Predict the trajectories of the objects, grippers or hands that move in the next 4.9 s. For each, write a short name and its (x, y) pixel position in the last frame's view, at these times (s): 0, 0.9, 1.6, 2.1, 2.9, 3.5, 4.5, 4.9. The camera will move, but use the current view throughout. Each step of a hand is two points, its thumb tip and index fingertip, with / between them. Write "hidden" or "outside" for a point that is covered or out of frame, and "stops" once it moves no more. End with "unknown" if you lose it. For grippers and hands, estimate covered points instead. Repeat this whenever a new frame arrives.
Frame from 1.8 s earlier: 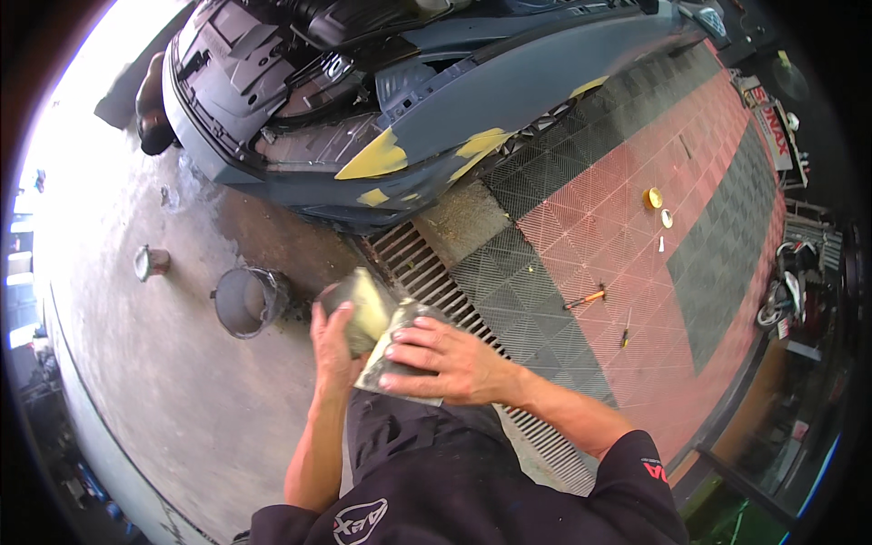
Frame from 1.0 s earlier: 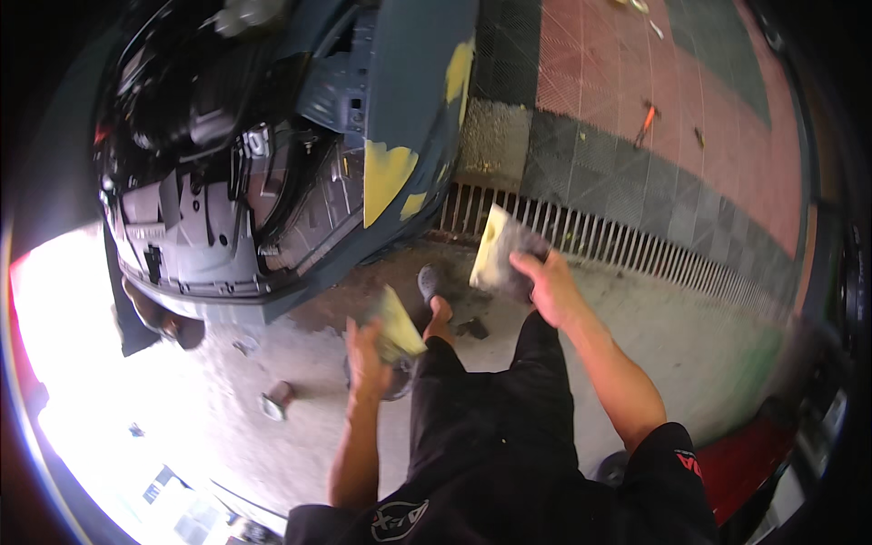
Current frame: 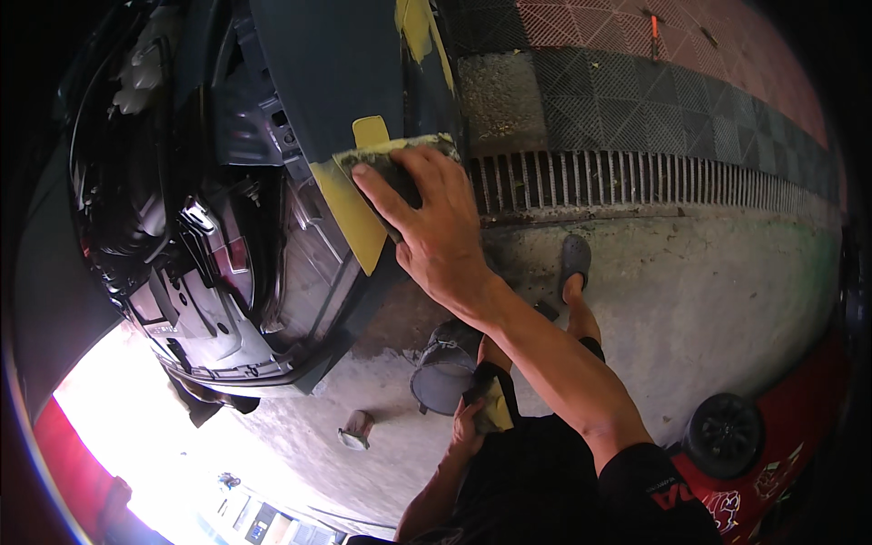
metal putty spreader: (490, 406) (489, 409) (485, 409) (483, 408) (485, 408) (479, 412) (399, 381) (417, 396)
metal putty spreader: (392, 177) (381, 201) (393, 125) (398, 180) (381, 137) (381, 227) (435, 164) (392, 118)
left hand: (481, 401)/(481, 387) (480, 403)/(480, 389) (476, 403)/(476, 390) (473, 401)/(474, 389) (476, 402)/(477, 388) (469, 401)/(471, 387) (376, 373)/(376, 348) (400, 389)/(401, 363)
right hand: (394, 213)/(353, 162) (371, 238)/(338, 205) (376, 165)/(350, 122) (390, 221)/(348, 192) (377, 189)/(336, 132) (382, 257)/(337, 211) (442, 214)/(392, 174) (377, 165)/(347, 112)

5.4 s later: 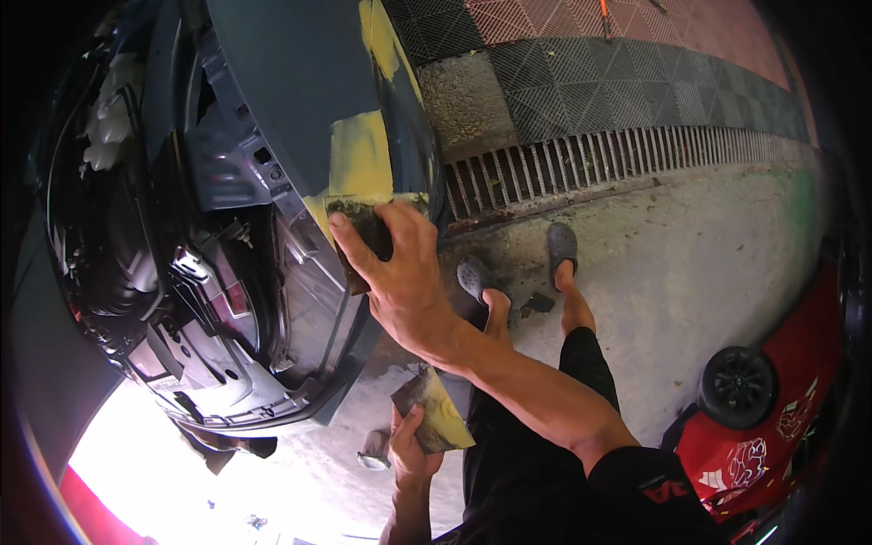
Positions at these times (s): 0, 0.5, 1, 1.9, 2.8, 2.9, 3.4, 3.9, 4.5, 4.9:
metal putty spreader: (432, 410) (435, 412) (442, 413) (446, 408) (421, 403) (412, 339) (391, 395) (422, 402) stops
metal putty spreader: (372, 234) (397, 241) (378, 236) (374, 174) (402, 338) (423, 396) (429, 198) (367, 135) (363, 206) (363, 253)
left hand: (418, 408)/(414, 379) (420, 411)/(417, 384) (429, 410)/(425, 386) (432, 405)/(429, 383) (400, 378)/(401, 351) (399, 368)/(406, 348) (364, 390)/(367, 372) (406, 399)/(398, 369) stops
right hand: (374, 268)/(331, 221) (396, 281)/(349, 246) (366, 271)/(329, 252) (365, 217)/(331, 176) (415, 378)/(374, 374) (441, 417)/(404, 429) (431, 239)/(396, 214) (373, 187)/(331, 142) (364, 247)/(322, 191) (369, 285)/(320, 246)

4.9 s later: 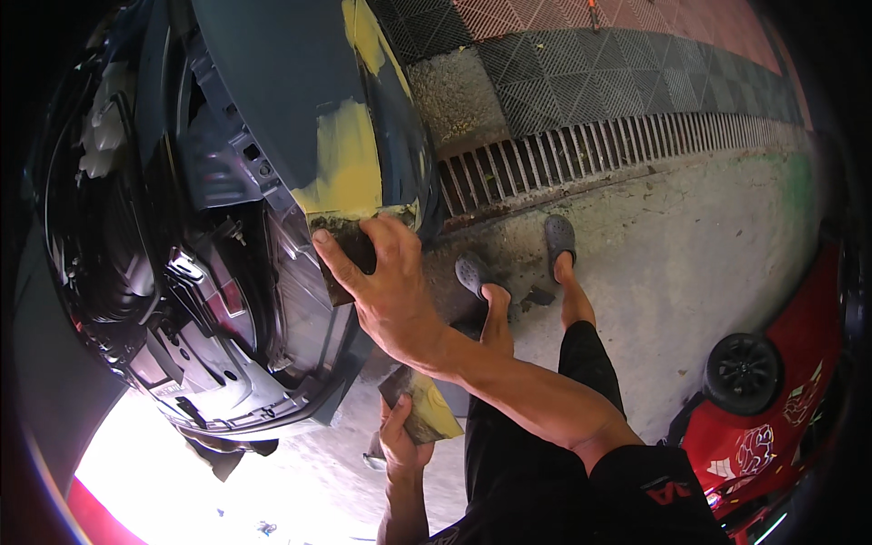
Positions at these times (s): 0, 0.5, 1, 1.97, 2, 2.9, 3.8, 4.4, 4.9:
metal putty spreader: (421, 403) (408, 344) (433, 430) (455, 437) (455, 437) (461, 419) (378, 397) (403, 414) (402, 415)
metal putty spreader: (354, 247) (452, 397) (459, 168) (419, 158) (420, 158) (469, 303) (499, 337) (409, 213) (429, 211)
left hand: (404, 397)/(398, 369) (395, 354)/(398, 330) (413, 430)/(404, 402) (439, 440)/(429, 412) (438, 440)/(429, 412) (444, 423)/(435, 395) (361, 406)/(338, 378) (390, 413)/(381, 394) (391, 414)/(383, 397)
right hand: (363, 280)/(311, 240) (467, 427)/(432, 437) (449, 129)/(434, 138) (396, 117)/(387, 127) (396, 120)/(387, 131) (466, 301)/(450, 285) (540, 359)/(493, 357) (409, 240)/(388, 218) (423, 252)/(399, 217)

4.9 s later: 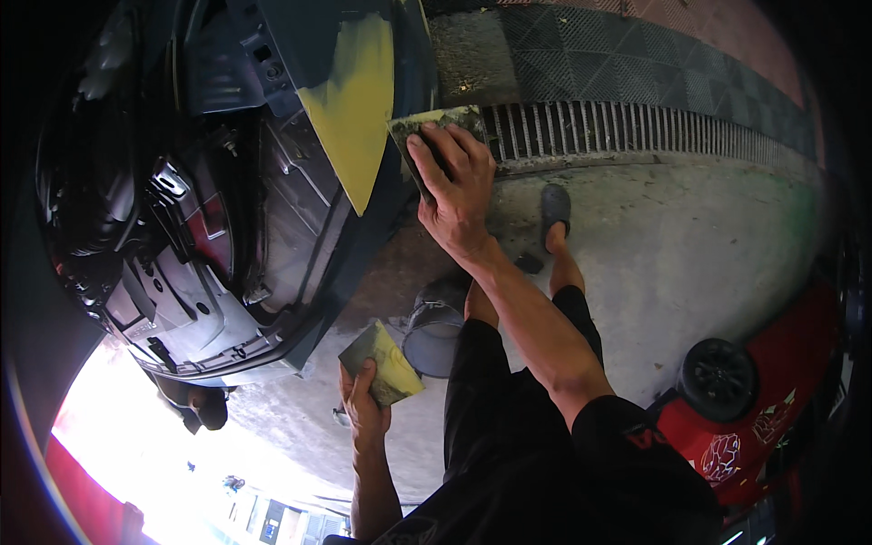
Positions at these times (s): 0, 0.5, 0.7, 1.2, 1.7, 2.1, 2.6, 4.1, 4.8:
metal putty spreader: (380, 364) (385, 367) (389, 364) (392, 329) (346, 360) (390, 374) (392, 377) (386, 340) (347, 355)
metal putty spreader: (437, 144) (435, 150) (424, 137) (418, 236) (490, 241) (456, 136) (442, 147) (496, 283) (427, 146)
left hand: (369, 361)/(362, 342) (372, 364)/(367, 347) (377, 363)/(370, 346) (373, 323)/(370, 299) (323, 358)/(323, 331) (371, 373)/(366, 341) (372, 375)/(365, 343) (372, 338)/(357, 299) (336, 355)/(319, 323)
right hand: (424, 188)/(407, 143) (417, 192)/(398, 154) (415, 178)/(392, 139) (416, 288)/(394, 272) (484, 252)/(473, 219) (447, 89)/(436, 101) (427, 103)/(418, 111) (527, 324)/(491, 314) (414, 183)/(409, 152)

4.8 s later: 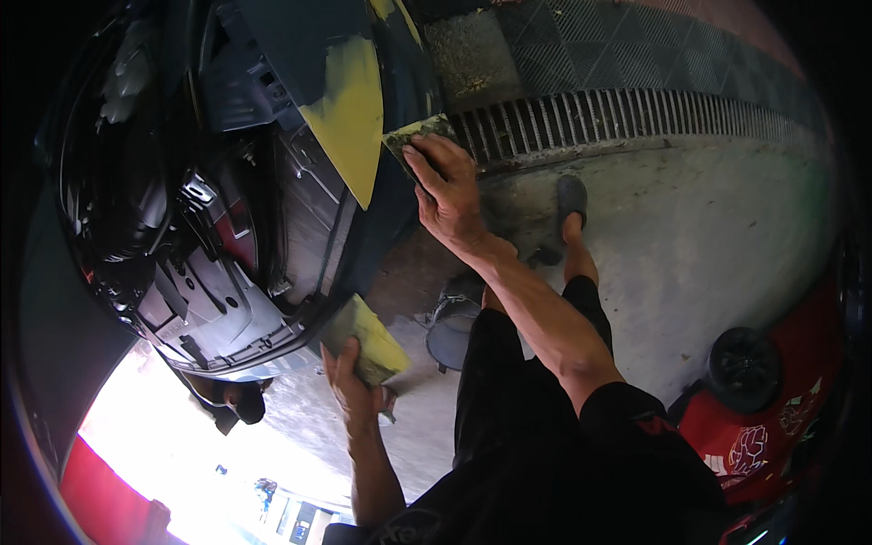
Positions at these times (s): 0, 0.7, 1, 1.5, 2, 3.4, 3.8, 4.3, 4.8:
metal putty spreader: (362, 341) (385, 357) (390, 353) (396, 356) (398, 354) (419, 356) (419, 358) (421, 355) (533, 295)
metal putty spreader: (420, 146) (420, 154) (429, 134) (418, 159) (420, 133) (437, 183) (435, 161) (505, 157) (600, 303)
left hand: (351, 340)/(337, 313) (375, 354)/(373, 340) (379, 350)/(377, 334) (386, 352)/(385, 339) (389, 352)/(388, 338) (405, 354)/(402, 341) (407, 357)/(403, 343) (408, 353)/(402, 336) (527, 301)/(519, 269)
right hand: (413, 180)/(402, 153) (406, 185)/(398, 161) (416, 165)/(399, 137) (408, 194)/(386, 177) (408, 168)/(389, 142) (422, 142)/(421, 146) (422, 120)/(417, 129) (508, 130)/(493, 120) (598, 355)/(562, 347)

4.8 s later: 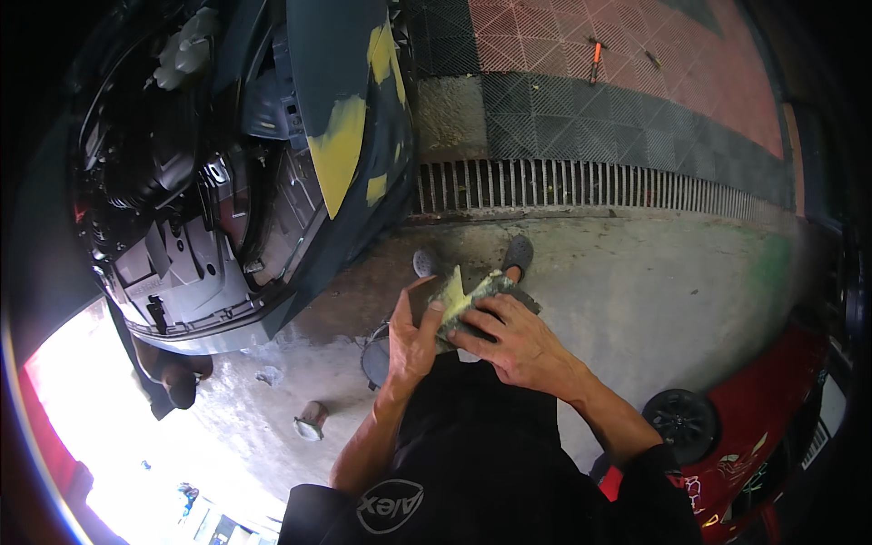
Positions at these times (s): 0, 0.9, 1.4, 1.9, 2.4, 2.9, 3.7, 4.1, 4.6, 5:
metal putty spreader: (439, 300) (464, 304) (573, 294) (661, 262) (548, 97) (519, 65) (608, 225) (612, 242) stops
metal putty spreader: (488, 309) (518, 318) (638, 317) (687, 254) (665, 162) (604, 6) (482, 32) (419, 48) (404, 45) (402, 46)
left hand: (433, 302)/(432, 280) (456, 303)/(447, 277) (575, 281)/(570, 240) (662, 236)/(653, 197) (535, 80)/(520, 59) (501, 49)/(470, 36) (599, 225)/(591, 223) (604, 242)/(598, 241) stops
right hand: (487, 353)/(452, 336) (515, 361)/(486, 352) (613, 364)/(618, 377) (688, 228)/(690, 213) (684, 203)/(658, 192) (643, 52)/(610, 31) (489, 7)/(474, 36) (430, 70)/(405, 51) (415, 64)/(389, 46) (414, 65)/(387, 49)

